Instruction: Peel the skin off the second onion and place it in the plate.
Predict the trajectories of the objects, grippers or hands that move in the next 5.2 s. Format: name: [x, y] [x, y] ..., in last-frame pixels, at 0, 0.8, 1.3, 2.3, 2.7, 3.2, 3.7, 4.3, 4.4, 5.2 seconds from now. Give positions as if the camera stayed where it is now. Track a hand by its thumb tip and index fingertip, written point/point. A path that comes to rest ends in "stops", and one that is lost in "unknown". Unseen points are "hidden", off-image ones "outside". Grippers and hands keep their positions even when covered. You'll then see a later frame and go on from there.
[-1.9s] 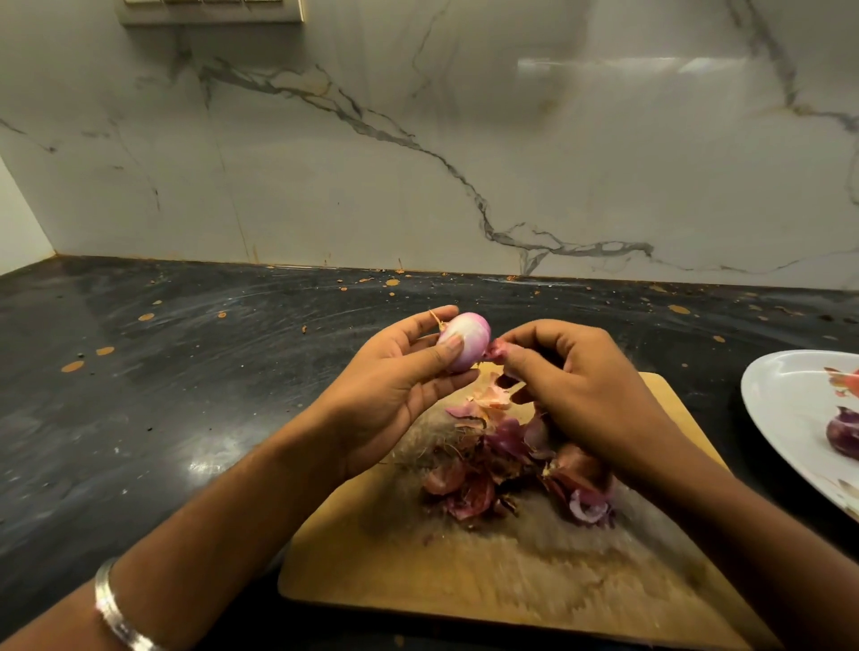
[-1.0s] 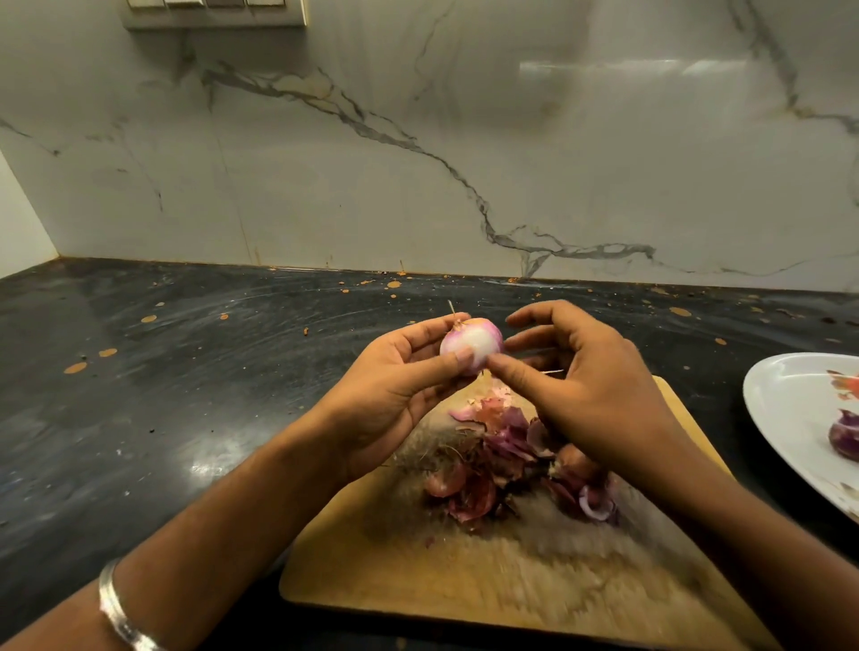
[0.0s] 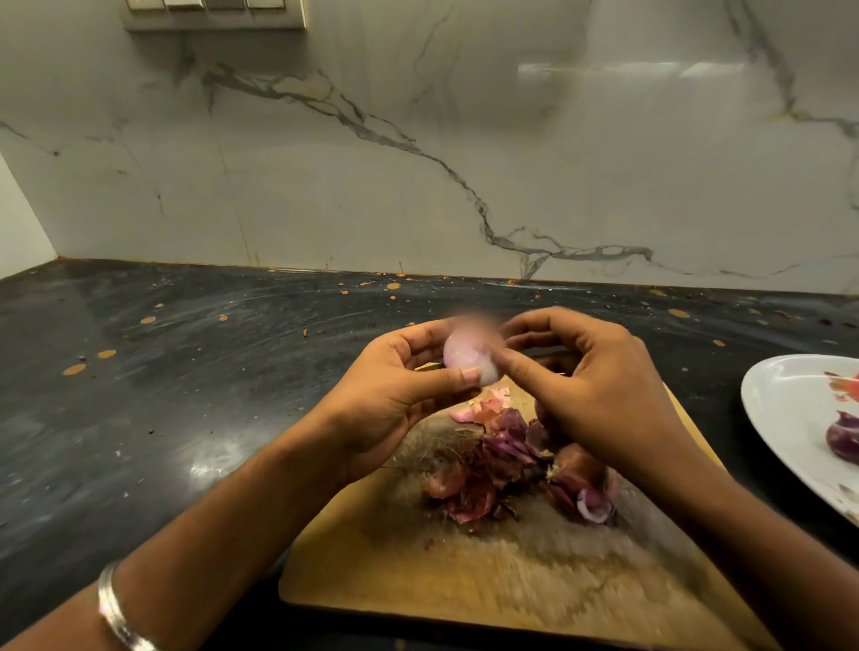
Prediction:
pale purple peeled onion: [472, 354] [481, 373] [477, 366] [473, 365] [478, 362] [446, 325] [457, 335] [474, 346] [472, 344] [473, 356]
left hand: [471, 380]/[475, 329] [487, 404]/[488, 348] [478, 392]/[479, 343] [481, 386]/[484, 334] [481, 387]/[487, 330] [436, 327]/[446, 306] [437, 327]/[465, 328] [443, 325]/[488, 350] [442, 325]/[486, 350] [482, 386]/[480, 326]
right hand: [498, 353]/[502, 336] [508, 368]/[506, 367] [505, 356]/[501, 367] [522, 338]/[514, 338] [522, 345]/[519, 352] [504, 373]/[486, 366] [491, 367]/[501, 359] [501, 359]/[503, 353] [496, 364]/[494, 364] [499, 355]/[499, 354]

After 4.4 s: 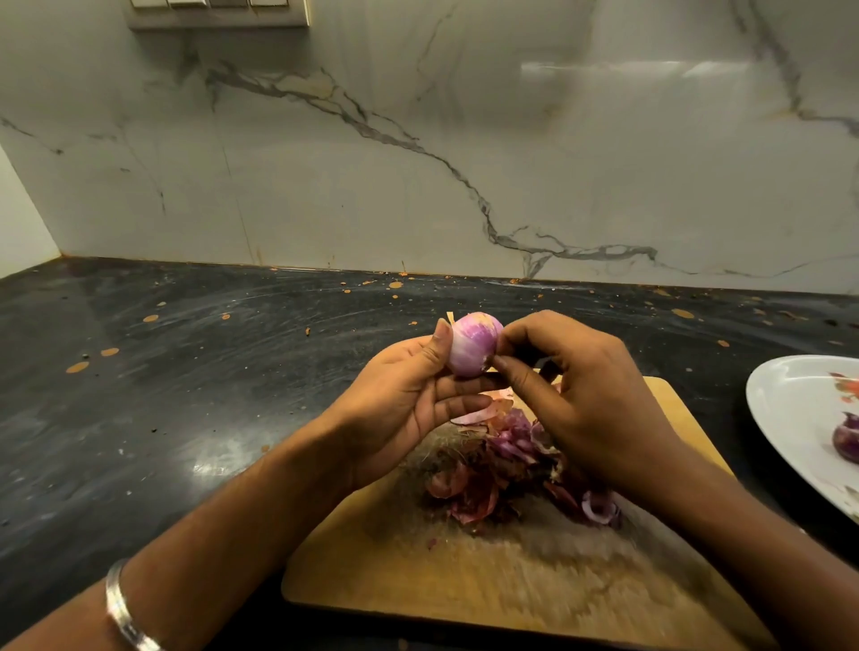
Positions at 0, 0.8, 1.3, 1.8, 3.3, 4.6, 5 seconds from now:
pale purple peeled onion: [475, 344] [477, 355] [479, 358] [475, 351] [475, 353] [486, 360] [471, 358]
left hand: [446, 324]/[489, 349] [485, 386]/[483, 325] [473, 363]/[489, 326] [472, 366]/[483, 324] [476, 378]/[481, 333] [482, 368]/[492, 326] [470, 355]/[476, 326]
right hand: [499, 364]/[497, 363] [502, 355]/[503, 353] [498, 373]/[509, 341] [494, 373]/[495, 324] [496, 371]/[504, 345] [523, 337]/[529, 347] [524, 350]/[526, 344]

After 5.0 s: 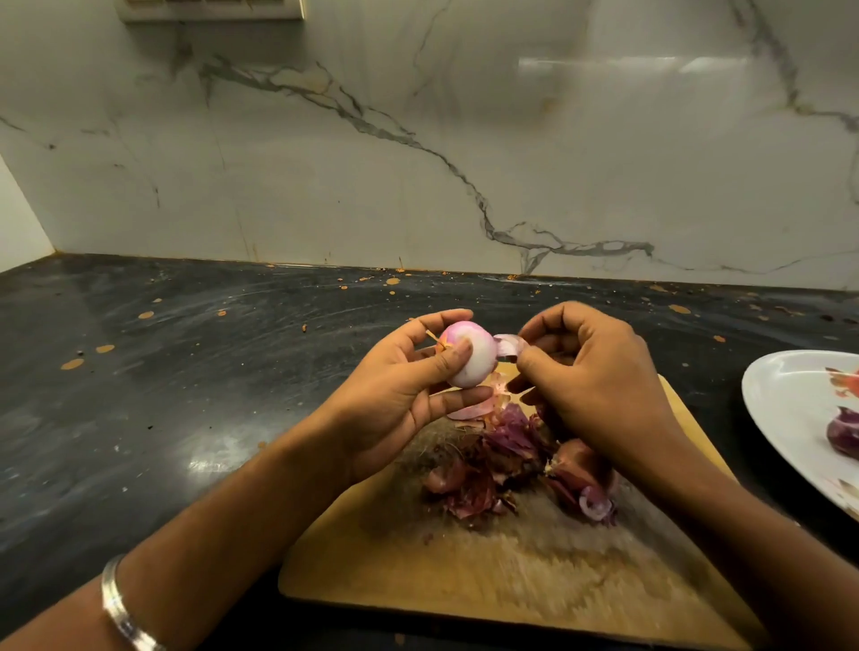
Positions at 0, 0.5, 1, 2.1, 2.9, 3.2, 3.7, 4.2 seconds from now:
left hand: [467, 350]/[473, 321] [457, 331]/[484, 328] [460, 330]/[485, 335] [474, 364]/[484, 329] [460, 341]/[485, 335] [462, 344]/[487, 336] stops
right hand: [521, 345]/[522, 339] [507, 353]/[504, 350] [491, 370]/[488, 363] [505, 349]/[498, 336] [500, 360]/[496, 364] [501, 360]/[501, 373] [498, 365]/[502, 382] [517, 349]/[514, 358]

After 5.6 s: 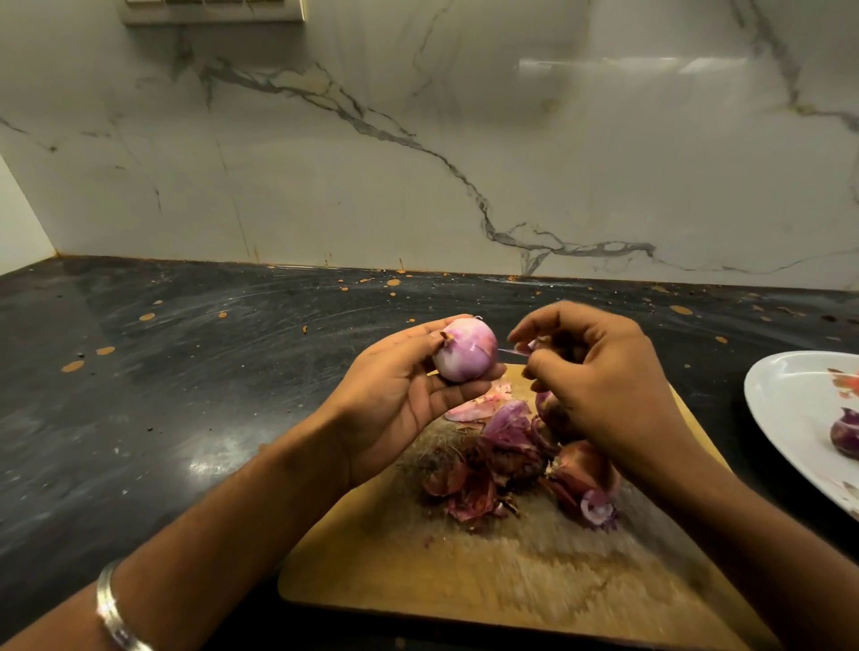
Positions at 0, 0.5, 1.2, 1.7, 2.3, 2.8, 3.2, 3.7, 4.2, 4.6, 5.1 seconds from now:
pale purple peeled onion: [464, 349] [466, 350] [475, 363] [485, 357] [472, 362] [461, 360] [464, 357] [446, 346] [476, 351] stops
left hand: [441, 334]/[476, 331] [451, 337]/[475, 328] [480, 372]/[478, 339] [471, 357]/[489, 337] [462, 334]/[484, 328] [460, 328]/[485, 329] [459, 320]/[489, 346] [436, 322]/[465, 323] [477, 374]/[483, 320] [473, 390]/[475, 317] [471, 380]/[476, 320]
right hand: [537, 354]/[518, 349] [499, 347]/[503, 345] [502, 355]/[498, 365] [529, 343]/[531, 347] [520, 341]/[512, 346] [484, 371]/[486, 352] [492, 360]/[500, 370] [501, 380]/[492, 378] [508, 341]/[507, 335] [524, 347]/[528, 370] [514, 356]/[512, 354]

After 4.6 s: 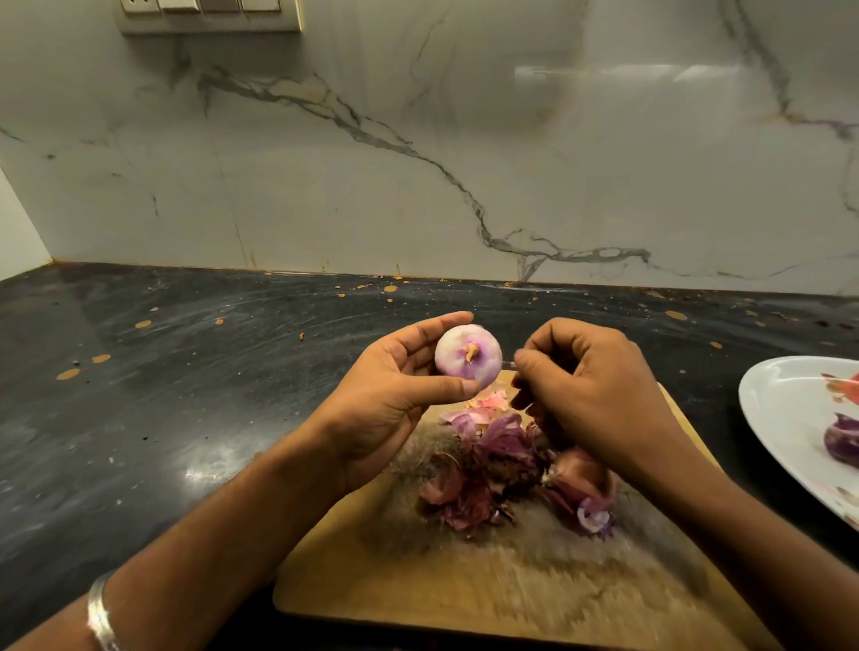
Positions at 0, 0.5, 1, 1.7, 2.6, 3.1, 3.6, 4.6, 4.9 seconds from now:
pale purple peeled onion: [468, 357] [469, 356] [465, 362] [462, 372] [462, 387] [462, 377] [460, 377] [465, 375] [443, 351]
left hand: [469, 397]/[471, 325] [467, 388]/[472, 327] [479, 404]/[475, 329] [459, 332]/[500, 368] [457, 334]/[492, 402] [455, 325]/[490, 385] [445, 315]/[491, 405] [461, 342]/[491, 357] [430, 326]/[466, 337]
right hand: [520, 354]/[524, 377] [510, 363]/[508, 362] [484, 367]/[489, 360] [490, 371]/[501, 384] [490, 368]/[516, 399] [490, 373]/[498, 382] [488, 371]/[498, 383] [495, 357]/[514, 384] [504, 361]/[516, 395]

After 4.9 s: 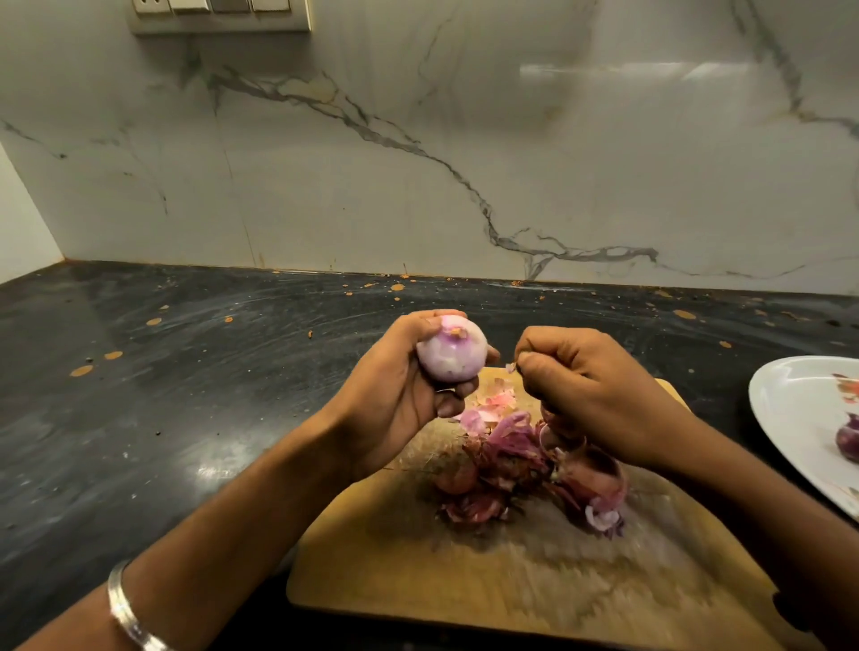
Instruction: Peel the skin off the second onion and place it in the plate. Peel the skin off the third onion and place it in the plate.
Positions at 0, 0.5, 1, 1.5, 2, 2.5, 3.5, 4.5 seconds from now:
pale purple peeled onion: [452, 349] [452, 358] [481, 356] [485, 370] [469, 353] [493, 364] outside outside
left hand: [440, 324]/[475, 335] [430, 337]/[461, 335] [474, 367]/[486, 332] [502, 412]/[487, 343] [481, 380]/[473, 323] [484, 379]/[486, 337] [806, 405]/[781, 342] outside
right hand: [514, 359]/[526, 392] [497, 414]/[474, 407] [511, 352]/[515, 353] [514, 362]/[510, 369] [518, 370]/[511, 357] [490, 383]/[494, 332] [803, 401]/[789, 339] outside

